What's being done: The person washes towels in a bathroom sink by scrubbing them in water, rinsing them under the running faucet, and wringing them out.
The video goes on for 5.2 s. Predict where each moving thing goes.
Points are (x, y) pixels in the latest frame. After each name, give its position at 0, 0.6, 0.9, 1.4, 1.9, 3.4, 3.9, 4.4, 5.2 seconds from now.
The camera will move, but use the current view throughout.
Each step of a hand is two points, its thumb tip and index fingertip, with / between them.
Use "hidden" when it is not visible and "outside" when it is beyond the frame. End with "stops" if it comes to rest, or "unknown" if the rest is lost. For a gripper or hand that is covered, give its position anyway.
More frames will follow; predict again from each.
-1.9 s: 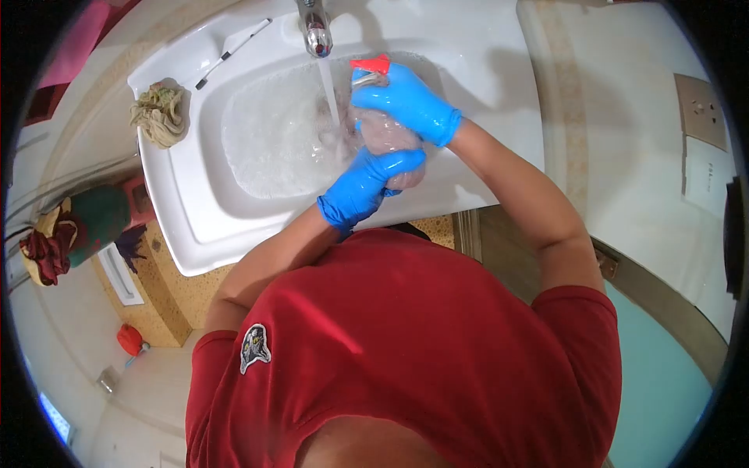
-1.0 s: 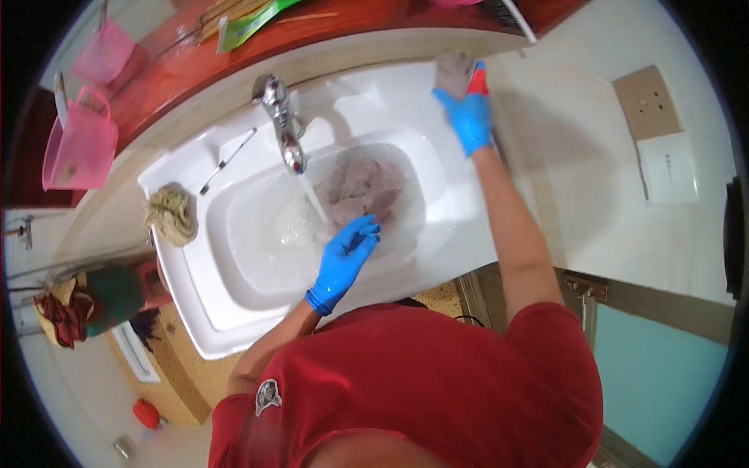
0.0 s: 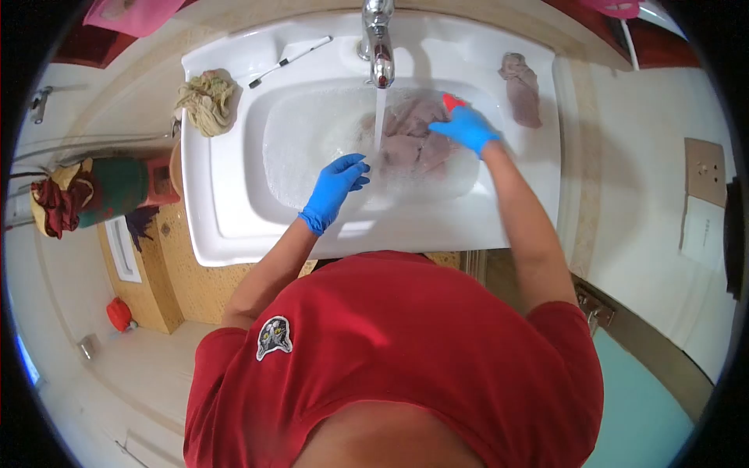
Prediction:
mauve-grey towel: (522, 91) (529, 80) stops
mauve-pink towel: (412, 138) (412, 138) (412, 138) (386, 147) (366, 174) (372, 185) (355, 180) (344, 172) (345, 171)
left hand: (360, 166)/(364, 159) (350, 182)/(355, 175) (357, 181)/(364, 175) (356, 158)/(363, 168) (377, 163)/(390, 161) (327, 188)/(318, 182) (323, 201)/(314, 198) stops
right hand: (433, 125)/(443, 102) (517, 91)/(537, 70) (507, 89)/(528, 64) (383, 145)/(385, 146) (380, 179)/(361, 171) (437, 160)/(438, 148) (388, 138)/(388, 134) (384, 116)/(388, 108) (375, 120)/(382, 118)

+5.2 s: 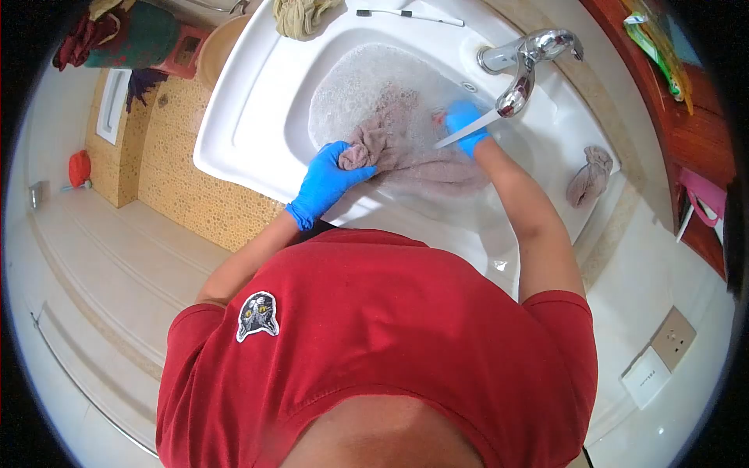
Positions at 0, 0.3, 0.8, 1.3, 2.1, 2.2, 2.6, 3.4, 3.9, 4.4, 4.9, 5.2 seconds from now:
mauve-pink towel: (400, 152) (398, 151) (405, 148) (425, 163) (475, 154) (465, 148) (445, 147) (508, 185) (542, 175) (455, 144) (482, 175) (514, 195)
left hand: (370, 170)/(355, 157) (367, 164)/(355, 145) (384, 147)/(382, 126) (402, 162)/(399, 114) (388, 122)/(398, 99) (395, 116)/(410, 87) (391, 167)/(397, 151) (435, 68)/(447, 64) (463, 41)/(477, 42) (420, 172)/(420, 165) (481, 186)/(482, 181) (471, 98)/(478, 88)
right hand: (445, 119)/(451, 120) (439, 128)/(445, 119) (422, 183)/(432, 158) (460, 183)/(449, 171) (569, 181)/(577, 167) (527, 167)/(537, 157) (458, 183)/(472, 159) (597, 228)/(596, 202) (629, 227)/(631, 201) (491, 198)/(498, 182) (414, 179)/(426, 165) (529, 189)/(516, 164)

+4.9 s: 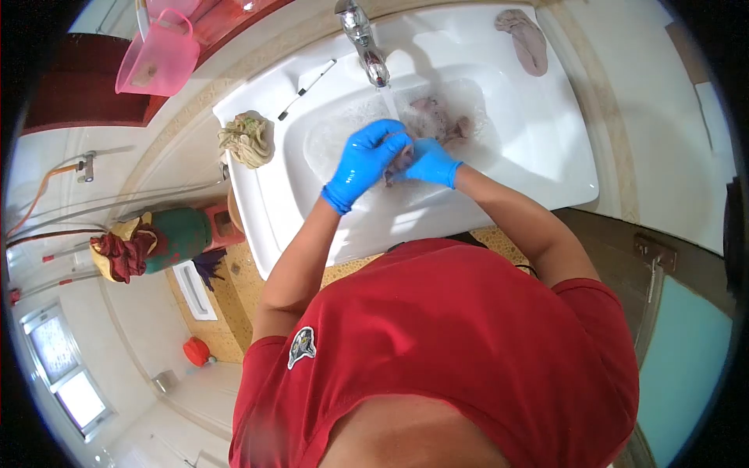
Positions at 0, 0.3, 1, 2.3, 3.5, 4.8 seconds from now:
mauve-pink towel: (421, 131) (387, 123) (389, 127) (396, 137) (392, 96) (402, 148)
left hand: (402, 139)/(407, 135) (318, 111)/(328, 98) (353, 130)/(401, 130) (356, 133)/(404, 121) (370, 73)/(388, 78) (408, 176)/(423, 172)
right hand: (393, 179)/(401, 163) (374, 110)/(372, 107) (374, 133)/(380, 133) (408, 95)/(388, 94) (349, 39)/(328, 10) (390, 120)/(386, 118)

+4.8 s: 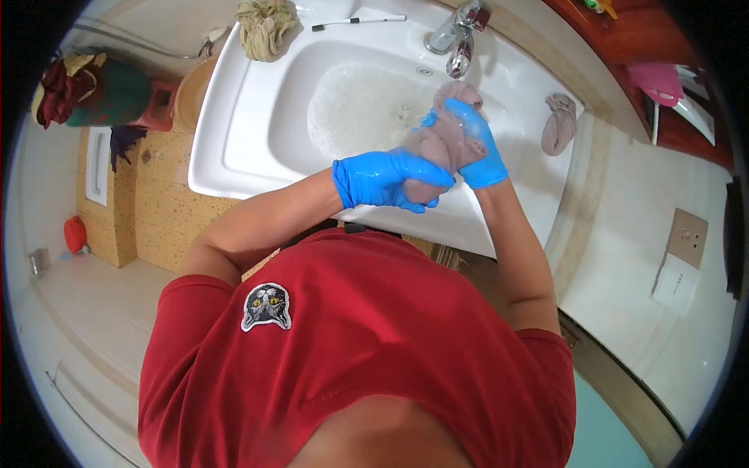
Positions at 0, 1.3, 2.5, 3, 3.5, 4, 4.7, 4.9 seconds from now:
mauve-pink towel: (442, 143) (536, 188) (512, 158) (543, 242) (430, 184) (553, 169) (532, 158) (539, 167)
left hand: (447, 175)/(449, 177) (510, 189)/(514, 206) (463, 183)/(474, 153) (440, 179)/(448, 166) (398, 147)/(404, 136) (328, 112)/(335, 100) (297, 114)/(301, 103) (299, 130)/(302, 117)
right hand: (444, 111)/(438, 105) (525, 155)/(516, 117) (472, 156)/(519, 157) (530, 256)/(552, 248) (412, 195)/(426, 174) (533, 178)/(550, 173) (530, 187)/(554, 178) (484, 164)/(500, 151)

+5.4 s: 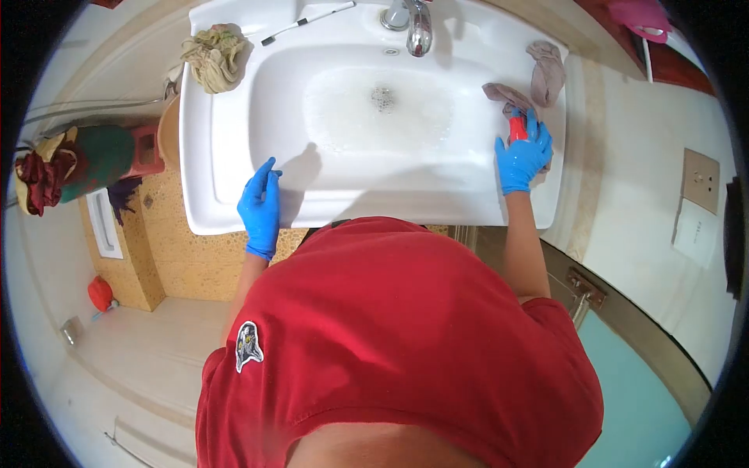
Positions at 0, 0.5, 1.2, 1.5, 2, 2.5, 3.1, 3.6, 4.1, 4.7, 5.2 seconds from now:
mauve-pink towel: (524, 121) (533, 119) (538, 129) stops
left hand: (273, 177)/(271, 162) (274, 178)/(274, 164) (273, 179)/(272, 164) (274, 179)/(273, 164) (273, 180)/(272, 164) (273, 181)/(272, 165) (272, 180)/(273, 165) (271, 179)/(271, 166) (267, 173)/(266, 161) (402, 61)/(436, 61) (377, 81)/(404, 83)
right hand: (506, 131)/(521, 111) (518, 124)/(538, 108) (455, 113)/(467, 93) (518, 112)/(528, 102) (386, 111)/(391, 91) outside (407, 78)/(404, 61) (422, 84)/(408, 69) (393, 89)/(384, 84) (479, 171)/(471, 154) (530, 175)/(519, 158)

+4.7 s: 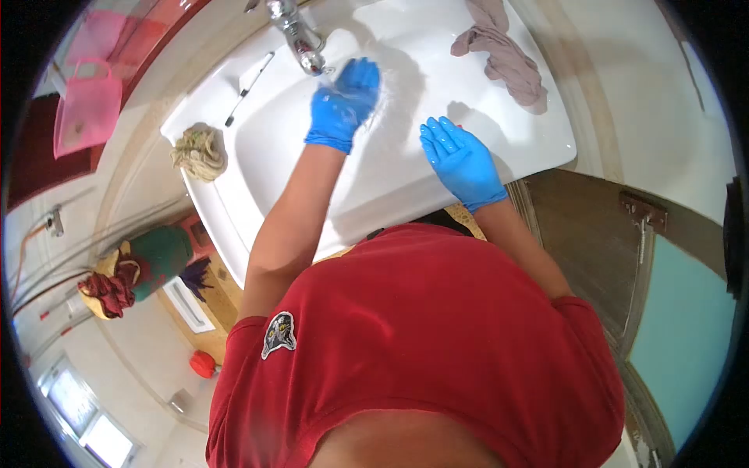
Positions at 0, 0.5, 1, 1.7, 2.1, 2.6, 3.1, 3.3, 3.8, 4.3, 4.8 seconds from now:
mauve-grey towel: (488, 12) (488, 12) (488, 12) (488, 12) (488, 12) (488, 12) outside outside (347, 136) (352, 93) (336, 105)
left hand: (326, 79)/(355, 59) (319, 107)/(344, 94) (340, 96)/(364, 86) (305, 128)/(322, 116) (310, 124)/(327, 113) (312, 96)/(325, 84) (328, 120)/(342, 110) (332, 123)/(340, 112) (342, 133)/(349, 129) (303, 159)/(312, 160) (327, 133)/(316, 102)
right hand: (456, 135)/(438, 124) (509, 111)/(491, 99) (486, 87)/(465, 79) (371, 28)/(378, 11) (404, 43)/(409, 43) (340, 80)/(329, 82) (465, 0)/outside outside (334, 102)/(334, 107) (382, 29)/(360, 37) (334, 68)/(325, 68)

